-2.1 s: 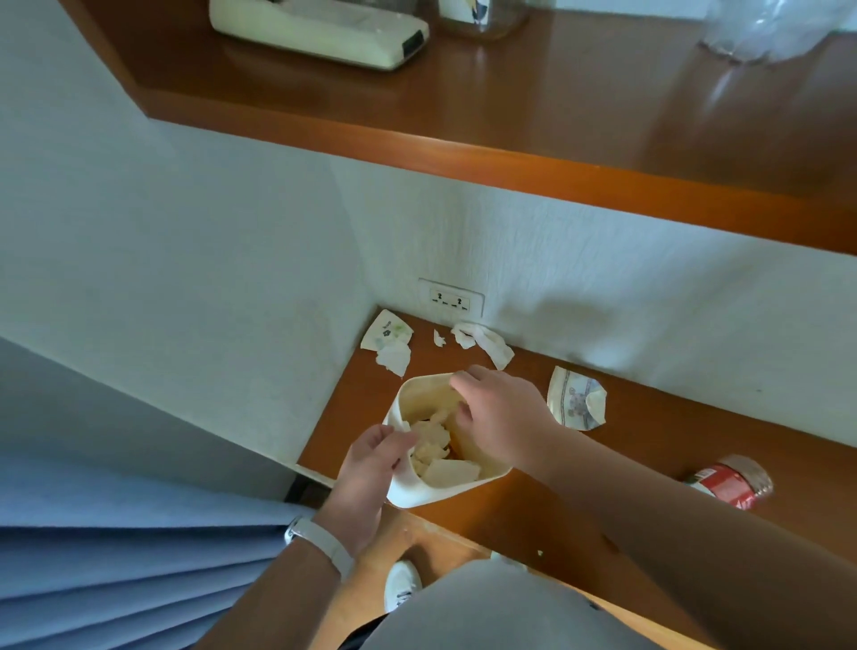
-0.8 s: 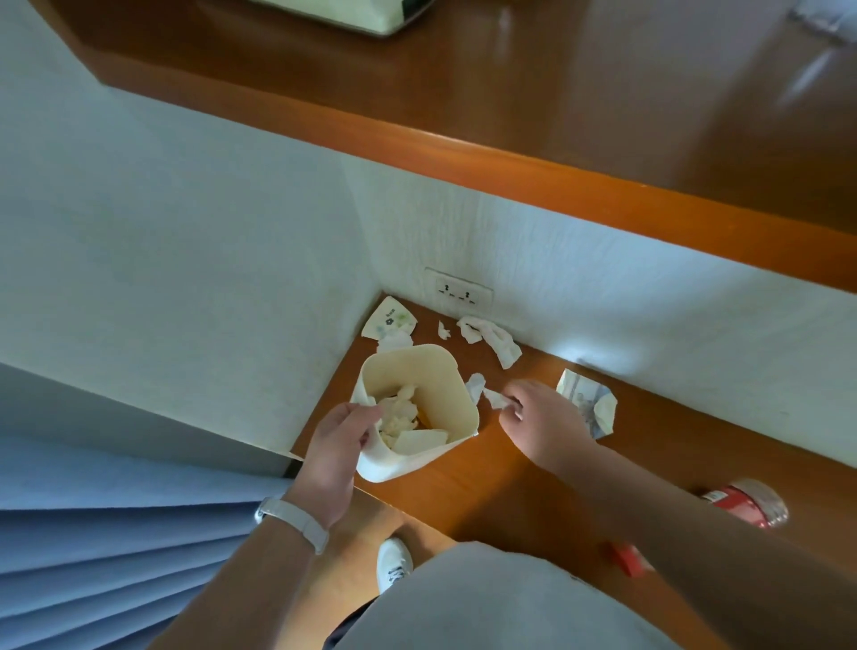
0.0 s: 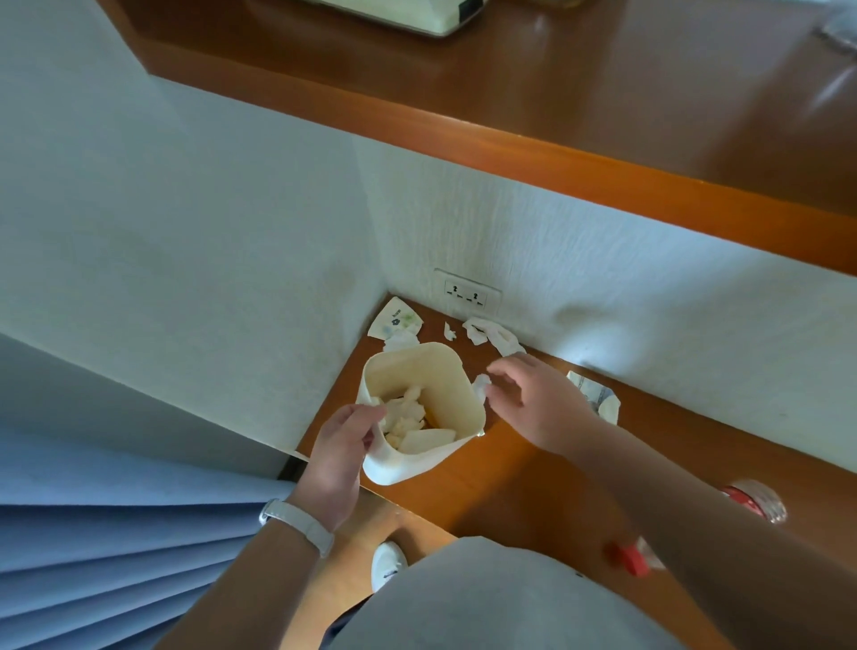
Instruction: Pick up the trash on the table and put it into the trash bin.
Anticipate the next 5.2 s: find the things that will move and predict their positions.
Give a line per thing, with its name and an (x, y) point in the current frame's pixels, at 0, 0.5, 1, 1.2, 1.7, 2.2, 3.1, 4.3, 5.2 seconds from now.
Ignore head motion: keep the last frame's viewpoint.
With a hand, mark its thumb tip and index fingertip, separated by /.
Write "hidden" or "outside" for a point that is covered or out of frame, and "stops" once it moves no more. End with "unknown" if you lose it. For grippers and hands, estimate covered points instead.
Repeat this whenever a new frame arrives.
small cream trash bin: (419, 410) (395, 413) (396, 410) (408, 406) (395, 397) (402, 414) (400, 429) (370, 440) (368, 433)
long crumpled white tissue: (494, 335) (494, 335) (494, 335) (494, 335) (494, 335) (494, 335) (494, 335) (479, 332) (454, 362)
tiny white tissue scrap: (482, 433) (471, 427) (475, 422) (485, 369) hidden hidden hidden hidden hidden
curled white paper scrap: (481, 386) (481, 386) (481, 386) (481, 386) (481, 386) (481, 386) (468, 379) (354, 417) (350, 408)
left hand: (382, 409)/(383, 411) (356, 414)/(360, 423) (364, 411)/(364, 418) (375, 405)/(375, 413) (371, 399)/(371, 417) (364, 420)/(367, 424) (367, 426)/(365, 436) (336, 454)/(339, 465) (341, 430)/(339, 435)
right hand: (487, 385)/(487, 365) (479, 444)/(465, 414) (480, 428)/(475, 412) (480, 378)/(477, 364) (409, 398)/(406, 382) (490, 405)/(484, 371) (479, 388)/(472, 384) (511, 370)/(486, 352) (467, 380)/(463, 377)

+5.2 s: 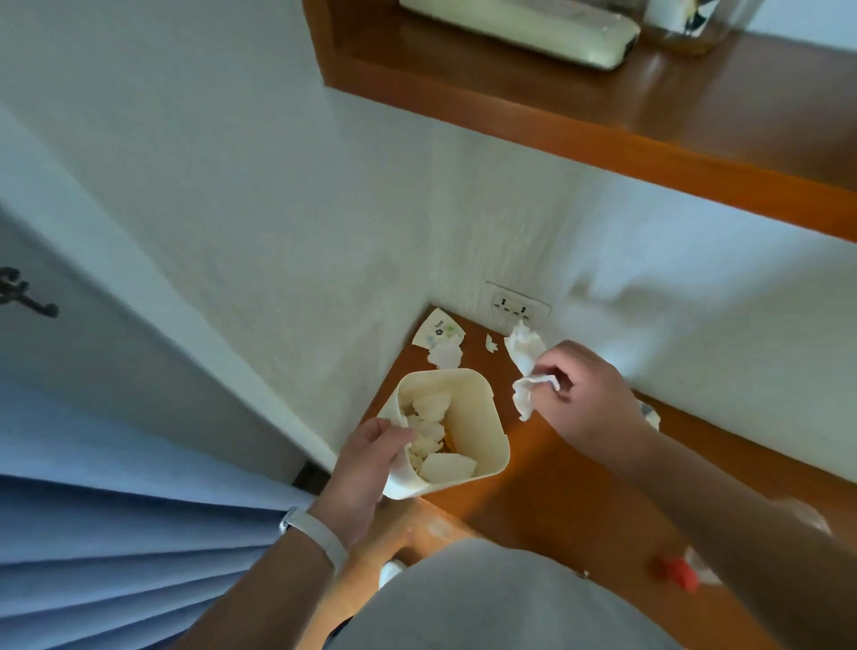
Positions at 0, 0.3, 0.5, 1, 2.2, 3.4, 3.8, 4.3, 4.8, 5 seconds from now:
small cream trash bin: (445, 432) (418, 426) (405, 433) (413, 430) (406, 434) (398, 445) (413, 440) (403, 451) (414, 444) (412, 443)
long crumpled white tissue: (528, 367) (444, 451) (411, 429) (424, 445) (448, 431) (429, 450) (444, 447) (449, 460) (446, 456) (446, 454)
curled white paper scrap: (431, 406) (419, 400) (413, 402) (399, 406) hidden hidden hidden hidden hidden hidden
tiny white tissue scrap: (490, 344) (490, 344) (490, 344) (490, 344) (411, 389) hidden hidden hidden hidden hidden
torn white tissue piece: (445, 354) (445, 354) (445, 354) (445, 354) (445, 354) (441, 369) (444, 382) (385, 432) hidden hidden
left hand: (421, 427)/(413, 433) (398, 422)/(398, 427) (383, 427)/(380, 440) (380, 429)/(375, 441) (395, 429)/(380, 449) (373, 466)/(370, 476) (386, 461)/(383, 470) (387, 461)/(380, 469) (387, 469)/(380, 479) (387, 469)/(377, 480)
right hand: (543, 384)/(540, 381) (454, 430)/(453, 430) (421, 423)/(425, 412) (492, 385)/(495, 363) (405, 400)/(396, 383) (455, 376)/(448, 367) (448, 382)/(451, 386) (398, 428)/(392, 433) (424, 362)/(412, 340) (440, 362)/(431, 329)

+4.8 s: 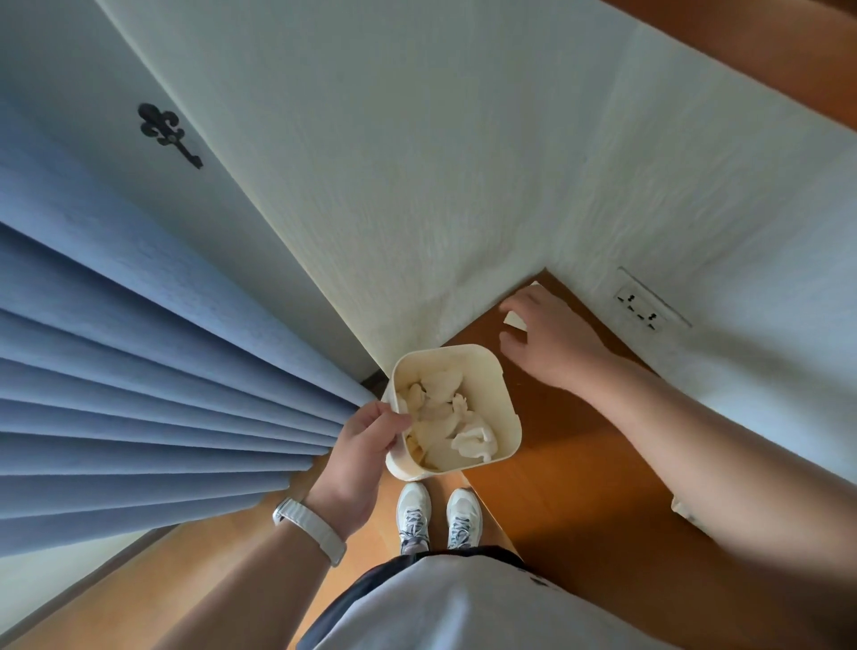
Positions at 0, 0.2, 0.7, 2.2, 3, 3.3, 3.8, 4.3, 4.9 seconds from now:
small cream trash bin: (453, 410) (450, 409) (439, 421) (469, 400) (485, 428) (501, 449) (563, 483) (647, 502) (628, 496)
flattened paper cup with green print: (516, 318) (516, 318) (526, 313) (563, 337) (440, 433) (449, 462) (581, 547) outside (803, 570)
crushed paper cup with gray print: (682, 509) (682, 509) (682, 509) (682, 509) (682, 509) (682, 509) (682, 509) outside outside
long crumpled white tissue: (473, 441) (473, 440) (461, 450) (489, 428) (505, 459) (517, 483) (584, 521) (679, 537) (664, 525)
left hand: (414, 423)/(407, 426) (412, 423)/(404, 426) (400, 436)/(397, 439) (434, 400)/(426, 406) (448, 405)/(456, 403) (468, 413)/(478, 415) (547, 448)/(549, 447) (616, 472)/(619, 474) (593, 477)/(592, 484)
right hand: (502, 331)/(501, 302) (525, 336)/(531, 297) (535, 341)/(544, 316) (542, 330)/(538, 322) (557, 416)/(570, 388) (596, 501)/(623, 472) (707, 585)/(740, 558) (743, 520)/(794, 503) (718, 519)/(753, 498)

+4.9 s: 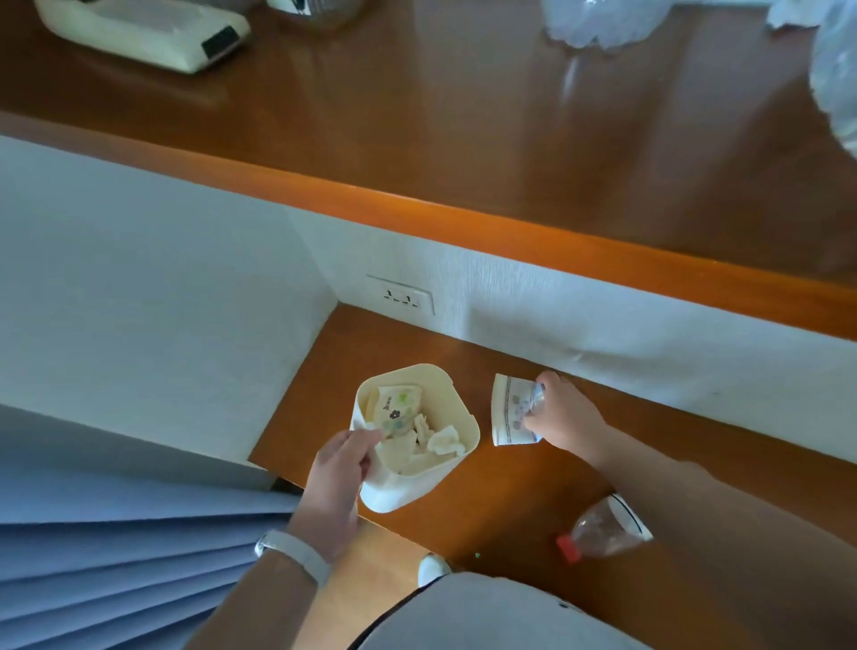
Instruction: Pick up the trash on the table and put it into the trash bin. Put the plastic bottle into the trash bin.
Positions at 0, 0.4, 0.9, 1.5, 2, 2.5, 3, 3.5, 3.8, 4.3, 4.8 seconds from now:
small cream trash bin: (412, 436) (405, 436) (397, 447) (397, 443) (381, 437) (419, 433) (481, 454) (533, 460) (542, 462) (548, 450) (558, 447)
plastic bottle with red cap: (616, 523) (616, 523) (616, 523) (616, 523) (616, 523) (616, 523) (639, 534) (683, 496) (796, 474) (654, 454) (644, 455)
flattened paper cup with green print: (396, 409) (392, 406) hidden hidden hidden (422, 403) (486, 422) (535, 424) (545, 426) (542, 405) (553, 405)
crushed paper cup with gray print: (517, 410) (462, 391) (402, 441) (387, 425) (373, 427) (393, 428) (453, 444) (498, 451) (508, 451) (514, 437) (520, 431)
long crumpled white tissue: (445, 441) (440, 450) (436, 460) (430, 473) (438, 466) (446, 459) (512, 481) (568, 486) (578, 488) (588, 482) (598, 476)
left hand: (380, 437)/(384, 443) (376, 431)/(381, 431) (372, 439)/(378, 449) (366, 434)/(375, 441) (354, 437)/(365, 443) (383, 429)/(389, 433) (447, 445)/(448, 447) (498, 448)/(498, 452) (507, 453)/(505, 455) (511, 441)/(513, 439) (525, 436)/(524, 434)
right hand: (522, 416)/(535, 387) (465, 384)/(481, 345) (389, 432)/(394, 402) (385, 430)/(382, 426) (368, 432)/(366, 417) (447, 420)/(447, 384) (628, 571)/(615, 501) (660, 508)/(661, 458) (709, 486)/(765, 412) (598, 463)/(627, 406) (645, 426)/(654, 412)

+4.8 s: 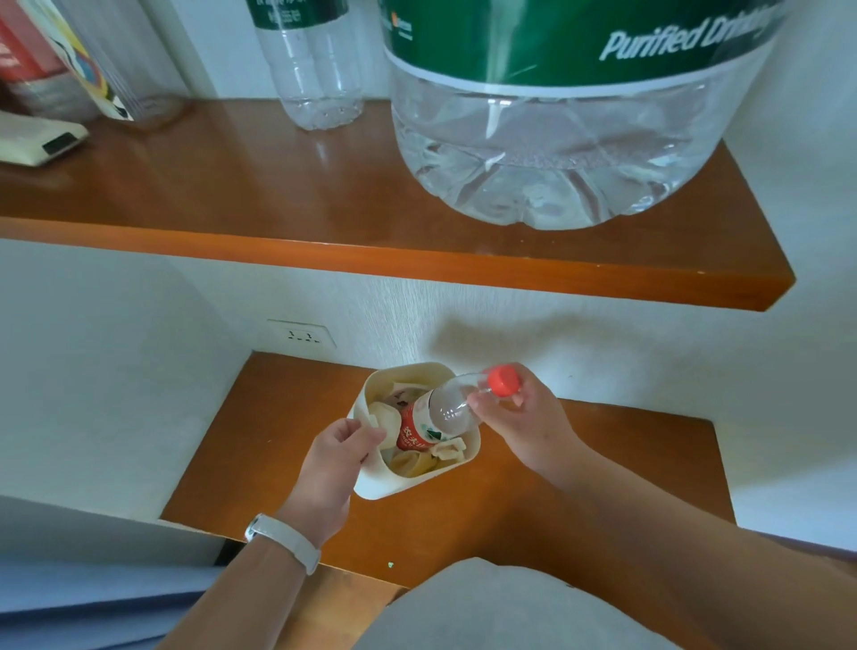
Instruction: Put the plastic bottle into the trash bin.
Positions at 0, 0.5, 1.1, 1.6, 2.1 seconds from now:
small cream trash bin: (414, 430) (442, 447) (491, 434) (573, 418) (605, 410)
plastic bottle with red cap: (446, 411) (470, 429) (542, 411) (655, 390) (697, 380)
flattened paper cup with green print: (406, 395) (429, 409) (479, 400) hidden hidden
crushed paper cup with gray print: (383, 423) (411, 437) (463, 430) (554, 428) (592, 428)
long crumpled white tissue: (449, 449) (479, 460) (533, 443) (618, 415) (647, 400)
left hand: (383, 425)/(385, 425) (409, 441)/(411, 440) (461, 441)/(461, 441) (557, 445)/(558, 443) (602, 448)/(598, 444)
right hand: (469, 397)/(479, 385) (483, 405)/(492, 393) (576, 437)/(581, 398) (627, 467)/(626, 431) (631, 459)/(647, 400)

